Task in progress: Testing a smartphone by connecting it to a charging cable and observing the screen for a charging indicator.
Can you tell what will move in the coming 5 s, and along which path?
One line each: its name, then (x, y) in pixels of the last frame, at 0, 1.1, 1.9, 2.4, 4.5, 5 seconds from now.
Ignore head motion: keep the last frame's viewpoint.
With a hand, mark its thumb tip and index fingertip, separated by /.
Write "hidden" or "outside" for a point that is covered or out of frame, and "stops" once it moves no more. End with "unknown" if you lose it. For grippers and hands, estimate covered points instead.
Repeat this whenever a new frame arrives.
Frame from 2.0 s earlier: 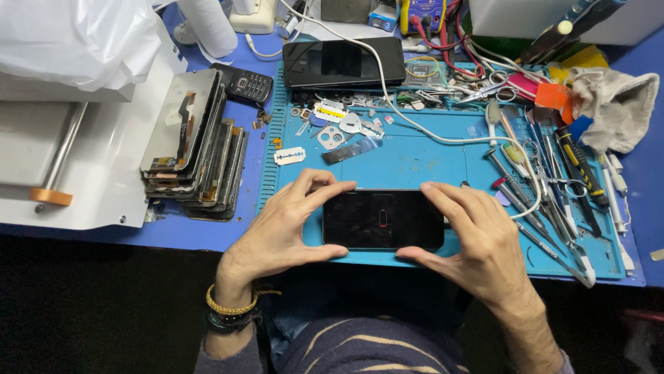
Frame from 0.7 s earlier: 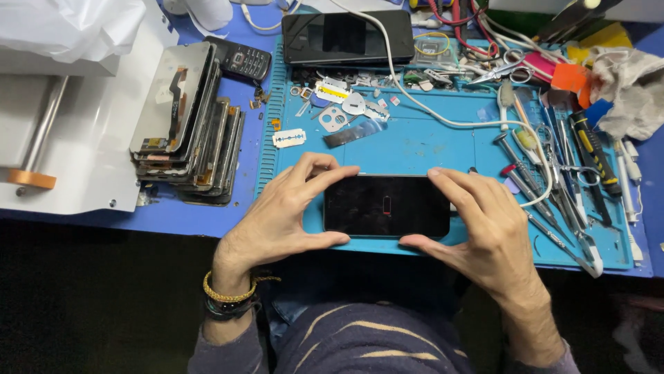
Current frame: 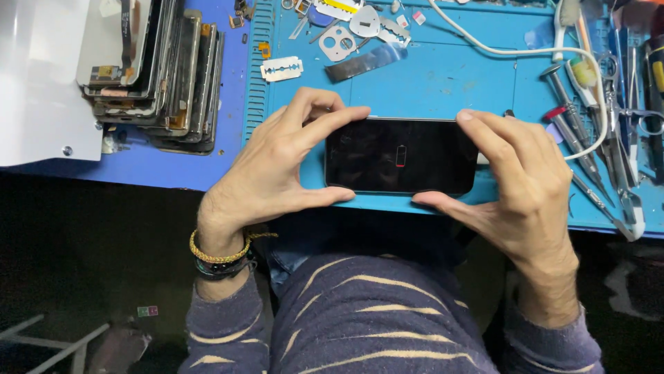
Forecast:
right hand: (417, 193)/(465, 115) (421, 194)/(458, 128) stops

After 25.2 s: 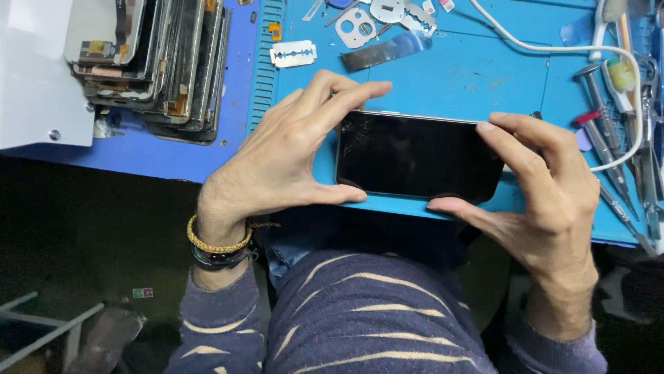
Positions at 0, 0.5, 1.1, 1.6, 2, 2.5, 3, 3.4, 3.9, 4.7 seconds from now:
black smartphone with cracked screen and silver edge: (418, 156) (423, 155) (426, 155) (425, 154) (426, 157) (426, 159) (426, 161) (427, 154) (430, 151) (431, 143)
left hand: (361, 204)/(384, 90) (359, 200)/(383, 107) (358, 200)/(384, 106) (359, 199)/(387, 105) (359, 200)/(389, 105) (361, 200)/(388, 102) (360, 201)/(389, 104) (361, 194)/(390, 101) (362, 191)/(395, 97) (367, 185)/(400, 92)
right hand: (434, 198)/(487, 127) (434, 204)/(515, 115) (523, 185)/(527, 195) (510, 177)/(520, 195) (508, 180)/(517, 199) (503, 179)/(517, 199) (551, 175)/(565, 235) (560, 185)/(570, 244) (534, 172)/(556, 235) (603, 181)/(630, 184)

